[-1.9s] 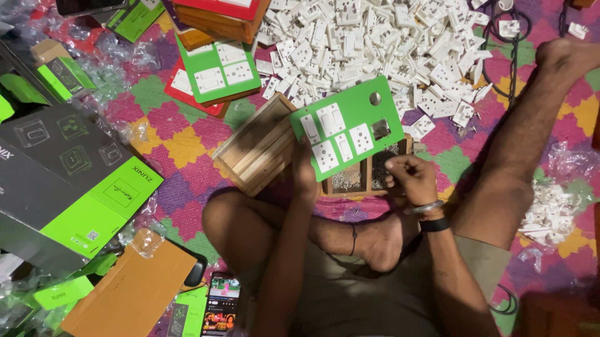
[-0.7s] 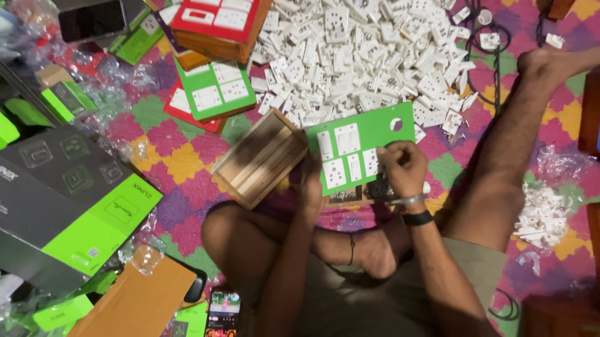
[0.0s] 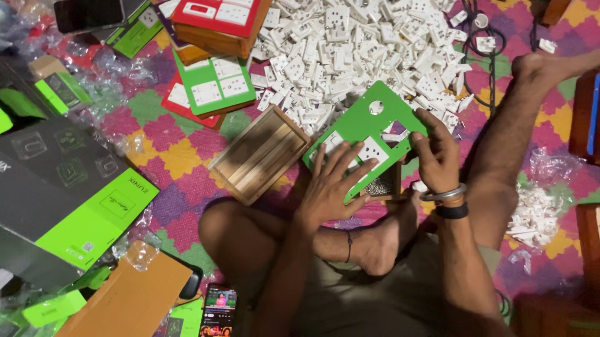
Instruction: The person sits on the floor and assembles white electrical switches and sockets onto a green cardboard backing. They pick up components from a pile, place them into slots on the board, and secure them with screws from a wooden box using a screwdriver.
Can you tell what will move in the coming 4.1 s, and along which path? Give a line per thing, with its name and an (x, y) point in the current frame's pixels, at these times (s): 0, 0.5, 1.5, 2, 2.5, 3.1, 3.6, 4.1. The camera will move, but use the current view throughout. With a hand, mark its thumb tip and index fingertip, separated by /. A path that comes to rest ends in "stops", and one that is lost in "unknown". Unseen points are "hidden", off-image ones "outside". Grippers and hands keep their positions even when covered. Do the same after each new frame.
green switchboard panel: (364, 140) (342, 150) (300, 129) (317, 131) (335, 138) stops
left hand: (366, 199)/(374, 162) (315, 190)/(333, 156) (273, 166)/(283, 140) (289, 166)/(305, 154) (306, 169)/(325, 157) (306, 171)/(325, 162) (303, 170)/(324, 160) (302, 171)/(322, 158)
right hand: (414, 135)/(417, 112) (330, 97)/(336, 74) (331, 194)/(335, 190) (356, 171)/(356, 168) (344, 138)/(348, 134) (342, 139)/(347, 132) (348, 150)/(351, 141) (352, 153)/(358, 138)

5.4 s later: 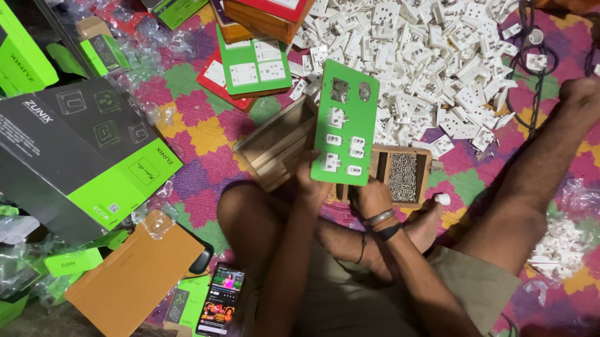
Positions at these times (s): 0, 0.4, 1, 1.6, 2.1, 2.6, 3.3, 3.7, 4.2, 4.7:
green switchboard panel: (345, 123) (340, 121) (389, 155) (387, 154) (389, 155) (387, 156) (390, 159) (391, 161) (397, 165) (426, 132)
left hand: (316, 154)/(327, 135) (310, 153)/(325, 148) (354, 170)/(374, 143) (355, 172)/(375, 143) (357, 173)/(376, 144) (357, 173)/(376, 143) (364, 179)/(383, 147) (363, 182)/(385, 149) (378, 198)/(393, 154) (365, 158)/(336, 123)
right hand: (353, 192)/(359, 187) (358, 196)/(360, 184) (390, 141)/(391, 138) (388, 145)/(389, 140) (389, 144)/(391, 138) (388, 150)/(393, 144) (398, 141)/(408, 139) (396, 147)/(410, 144) (413, 139)/(427, 135) (462, 158)/(474, 143)

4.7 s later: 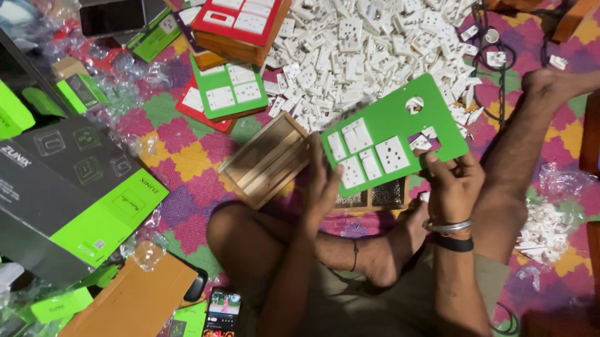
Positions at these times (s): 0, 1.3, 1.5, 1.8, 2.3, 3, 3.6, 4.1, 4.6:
green switchboard panel: (394, 136) (364, 171) (358, 180) (357, 179) (356, 179) (359, 183) (356, 176) (351, 173) (347, 176)
left hand: (340, 167)/(309, 136) (316, 181)/(318, 165) (311, 185)/(313, 170) (310, 182)/(310, 169) (308, 186)/(311, 174) (310, 189)/(312, 175) (315, 182)/(315, 171) (311, 179)/(317, 172) (303, 184)/(305, 172)
right hand: (431, 157)/(439, 141) (405, 186)/(402, 184) (399, 192)/(398, 188) (400, 195)/(400, 189) (399, 198)/(400, 192) (400, 200)/(399, 193) (430, 138)/(432, 138) (392, 77)/(411, 64) (403, 181)/(418, 174)

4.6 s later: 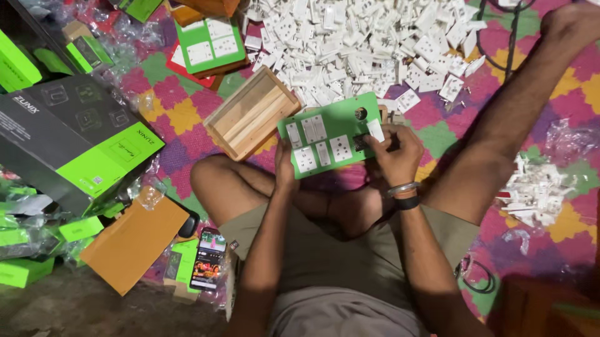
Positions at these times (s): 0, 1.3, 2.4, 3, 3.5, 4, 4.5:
green switchboard panel: (331, 135) (334, 136) (332, 137) (329, 132) (306, 117) (311, 124) (311, 126)
white rectangular switch: (375, 130) (361, 144) (360, 144) (358, 141) (332, 117) (339, 124) (339, 126)
white rectangular switch: hidden hidden (396, 131) (367, 136) (340, 111) (348, 120) (347, 122)
left hand: (285, 141)/(292, 130) (288, 141)/(296, 132) (284, 143)/(294, 133) (281, 141)/(294, 133) (257, 145)/(269, 131) (264, 143)/(275, 130) (264, 143)/(275, 130)
right hand: (369, 135)/(384, 128) (374, 24)/(380, 11) (393, 136)/(403, 122) (371, 138)/(375, 132) (357, 148)/(365, 142) (364, 145)/(368, 142) (367, 141)/(362, 139)

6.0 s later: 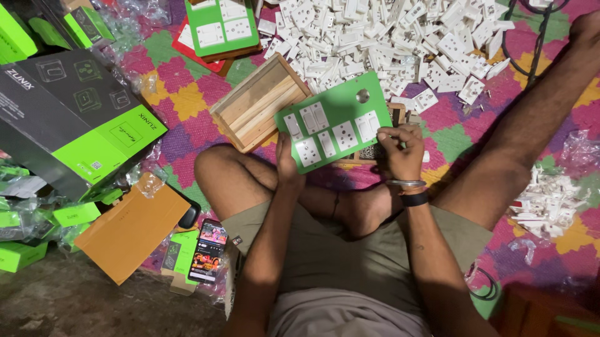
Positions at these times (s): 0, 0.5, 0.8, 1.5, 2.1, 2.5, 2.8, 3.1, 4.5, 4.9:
green switchboard panel: (334, 122) (335, 121) (324, 114) (328, 120) (331, 122) (334, 123) (336, 122) (328, 118) (346, 134) (348, 136)
white rectangular switch: (364, 128) (365, 128) (354, 115) (357, 122) (360, 125) (363, 127) (367, 127) (357, 118) (377, 144) (377, 146)
white rectangular switch: (373, 124) (375, 124) (363, 110) (366, 118) (369, 121) (372, 123) (376, 123) (366, 114) (386, 143) (387, 146)
left hand: (284, 133)/(296, 121) (283, 133)/(296, 120) (272, 136)/(285, 123) (278, 134)/(290, 122) (282, 133)/(293, 120) (285, 134)/(296, 122) (284, 135)/(296, 121) (275, 137)/(286, 123) (295, 138)/(307, 129) (296, 138)/(308, 132)
right hand: (382, 135)/(385, 130) (380, 135)/(399, 122) (370, 146)/(376, 141) (390, 138)/(394, 148) (374, 141)/(371, 135) (370, 141)/(371, 140) (372, 138)/(377, 142) (377, 133)/(376, 138) (387, 133)/(398, 125) (386, 135)/(404, 126)

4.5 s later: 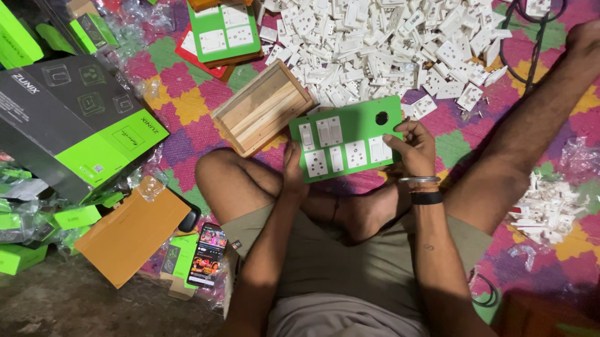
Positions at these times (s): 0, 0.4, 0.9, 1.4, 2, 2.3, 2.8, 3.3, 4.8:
green switchboard panel: (346, 139) (348, 141) (318, 115) (326, 123) (345, 137) (348, 140) (349, 142) (345, 135) (270, 170)
white rectangular switch: (376, 150) (376, 152) (344, 114) (355, 126) (373, 148) (375, 151) (377, 155) (375, 145) (253, 142)
white rectangular switch: (385, 148) (387, 151) (354, 109) (365, 122) (378, 138) (385, 147) (387, 151) (386, 142) (252, 131)
left hand: (295, 143)/(307, 134) (295, 143)/(307, 137) (266, 140)/(280, 125) (276, 139)/(288, 126) (296, 141)/(307, 135) (297, 143)/(307, 141) (297, 143)/(310, 138) (294, 142)/(300, 130) (233, 172)/(253, 156)
right hand: (386, 138)/(397, 131) (385, 140)/(403, 132) (373, 148)/(374, 140) (392, 143)/(396, 137) (379, 141)/(378, 133) (378, 140)/(400, 121) (378, 145)/(389, 126) (400, 141)/(397, 127) (337, 155)/(340, 153)

